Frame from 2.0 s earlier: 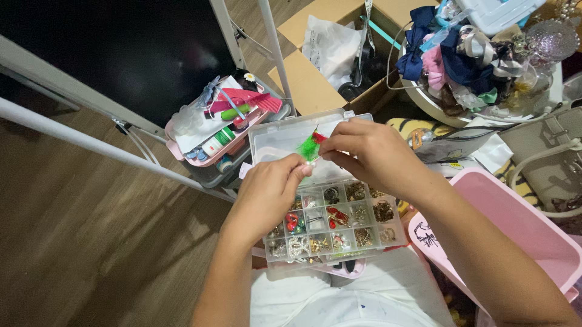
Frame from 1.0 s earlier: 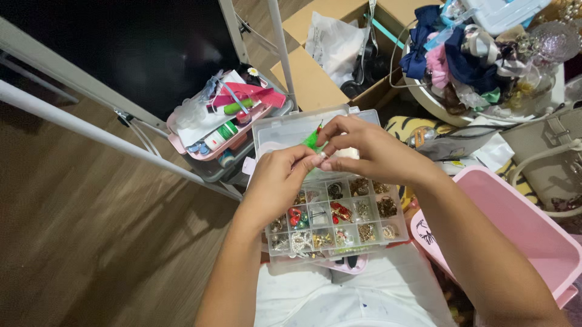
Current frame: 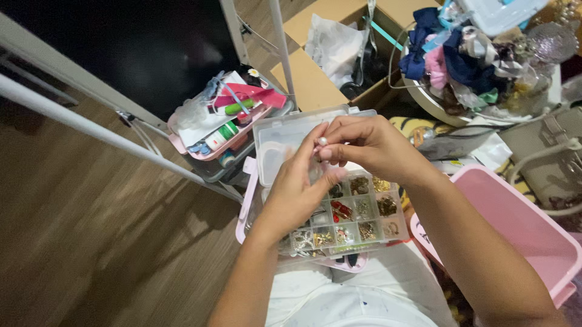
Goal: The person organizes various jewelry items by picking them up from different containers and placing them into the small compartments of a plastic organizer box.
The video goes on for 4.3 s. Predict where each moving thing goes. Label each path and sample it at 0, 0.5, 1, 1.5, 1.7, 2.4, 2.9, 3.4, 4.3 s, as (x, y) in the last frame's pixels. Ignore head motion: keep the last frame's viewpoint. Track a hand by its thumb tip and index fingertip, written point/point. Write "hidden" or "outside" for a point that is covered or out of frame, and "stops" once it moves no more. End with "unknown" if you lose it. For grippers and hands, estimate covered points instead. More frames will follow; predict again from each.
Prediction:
pink tassel earrings: (319, 149) (314, 174) (310, 184) (309, 196) (313, 196) (303, 188) (309, 189) (300, 168) (302, 160)
left hand: (346, 174)/(325, 125) (318, 176)/(318, 172) (316, 185)/(318, 179) (305, 191)/(311, 186) (303, 199)/(307, 184) (305, 193)/(304, 179) (313, 193)/(312, 184) (297, 175)/(300, 167) (302, 162)/(300, 153)
right hand: (325, 156)/(320, 152) (322, 176)/(316, 154) (324, 183)/(312, 170) (330, 188)/(324, 181) (335, 184)/(329, 176) (312, 184)/(306, 180) (317, 181)/(308, 174) (315, 172)/(311, 165) (298, 182)/(314, 126)

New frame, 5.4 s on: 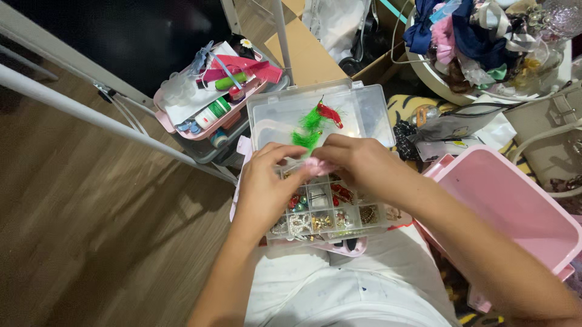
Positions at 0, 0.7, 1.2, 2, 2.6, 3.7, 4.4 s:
pink tassel earrings: (317, 166) (325, 161) (323, 167) (320, 176) (304, 160) (346, 157) (277, 163)
left hand: (316, 171)/(304, 153) (304, 161)/(300, 146) (302, 176)/(296, 165) (314, 179)/(310, 170) (320, 176)/(312, 128) (351, 164)/(358, 171) (265, 133)/(280, 151)
right hand: (335, 173)/(315, 157) (352, 162)/(317, 149) (326, 180)/(324, 172) (341, 182)/(322, 168) (326, 163)/(316, 151) (367, 156)/(359, 145) (405, 174)/(396, 159)

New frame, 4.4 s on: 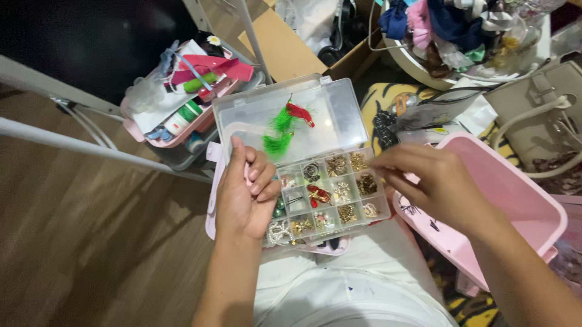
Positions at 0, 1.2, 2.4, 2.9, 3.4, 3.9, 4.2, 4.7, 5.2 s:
pink tassel earrings: (247, 173) (293, 175) (294, 172) (297, 171) stops
pale gold sparkly earrings: (342, 191) hidden hidden hidden hidden (397, 168) (394, 180) (389, 198) hidden
left hand: (231, 142)/(249, 159) (280, 140)/(295, 156) (282, 138)/(295, 153) (285, 138)/(298, 152) stops
right hand: (379, 173)/(368, 159) (341, 217)/(341, 199) (355, 190)/(344, 185) (349, 206)/(346, 201) (345, 213)/(347, 195) (382, 164)/(379, 171) (403, 162)/(381, 169) (394, 201)/(374, 195) (397, 207)/(365, 192)

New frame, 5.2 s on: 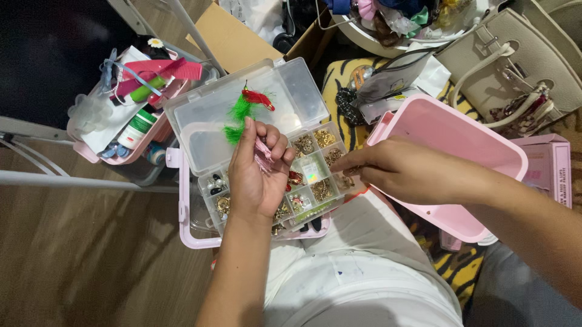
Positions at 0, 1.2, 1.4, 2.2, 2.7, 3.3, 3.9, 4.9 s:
pink tassel earrings: (263, 155) (291, 148) (297, 143) (228, 164) (250, 163) (263, 166) stops
red and gold earrings: (294, 179) hidden hidden (289, 172) (316, 160) (306, 170) (306, 172) (311, 175)
left hand: (244, 122)/(260, 135) (241, 138)/(282, 114) (257, 129)/(289, 108) (206, 139)/(227, 134) (230, 138)/(251, 135) (245, 141)/(264, 139) stops
right hand: (364, 174)/(333, 165) (302, 160)/(295, 143) (302, 157)/(296, 138) (286, 180)/(298, 171) (318, 167)/(324, 156) (316, 177)/(316, 166) (318, 177)/(321, 171) (318, 162)/(309, 156)

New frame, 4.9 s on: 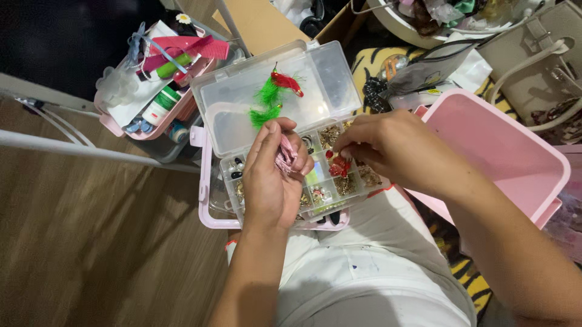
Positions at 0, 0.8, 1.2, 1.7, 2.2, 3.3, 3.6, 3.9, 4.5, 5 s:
pink tassel earrings: (286, 155) (301, 154) (293, 156) (305, 170) (294, 186) (302, 173) (304, 171) (306, 169) (307, 164) (311, 162)
left hand: (272, 124)/(289, 125) (249, 139)/(292, 111) (240, 154)/(267, 112) (266, 137)/(322, 118) (248, 134)/(331, 135) (309, 188)/(306, 173) (294, 178)/(294, 157) (293, 179)/(295, 158) (306, 194)/(306, 177) (299, 195)/(303, 175)
right hand: (346, 153)/(338, 145) (313, 172)/(316, 139) (301, 165)/(301, 134) (340, 161)/(318, 120) (331, 195)/(303, 179) (329, 173)/(308, 163) (324, 169)/(307, 158) (322, 171)/(313, 159) (316, 168)/(316, 157) (333, 167)/(321, 154)

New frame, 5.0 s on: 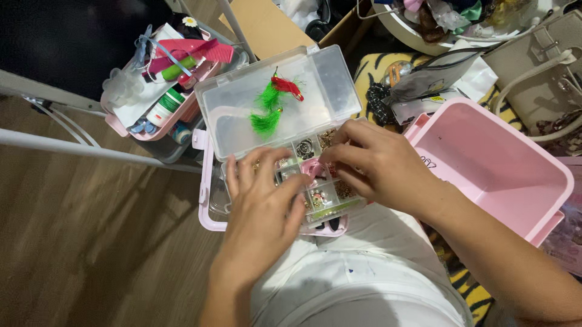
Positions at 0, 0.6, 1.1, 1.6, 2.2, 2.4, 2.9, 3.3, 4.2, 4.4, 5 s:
pink tassel earrings: (313, 170) (304, 157) (304, 157) (304, 157) (304, 157) (304, 157) (304, 157) (304, 157) hidden hidden hidden
green feather earring: (266, 122) (276, 111) (241, 97) (313, 130) (322, 148) (316, 155) (299, 149) (303, 168) (300, 155) (299, 152) hidden
red feather earring: (287, 87) (289, 82) (303, 92) (309, 133) (329, 156) (317, 163) (315, 169) (313, 174) (303, 168) (308, 175) hidden
left hand: (301, 200)/(306, 181) (281, 122)/(275, 103) (243, 100)/(240, 100) (306, 135)/(300, 136) (283, 153)/(279, 145) (327, 164)/(307, 134) (302, 157)/(296, 130) (304, 181)/(295, 149) (292, 170)/(291, 154) (302, 178)/(302, 167) (315, 173)/(305, 156)
right hand: (335, 173)/(324, 161) (304, 97)/(310, 87) (335, 95)/(335, 88) (324, 140)/(303, 112) (345, 142)/(330, 133) (338, 148)/(325, 142) (321, 162)/(307, 140) (333, 170)/(321, 157) (319, 169)/(313, 158) stops

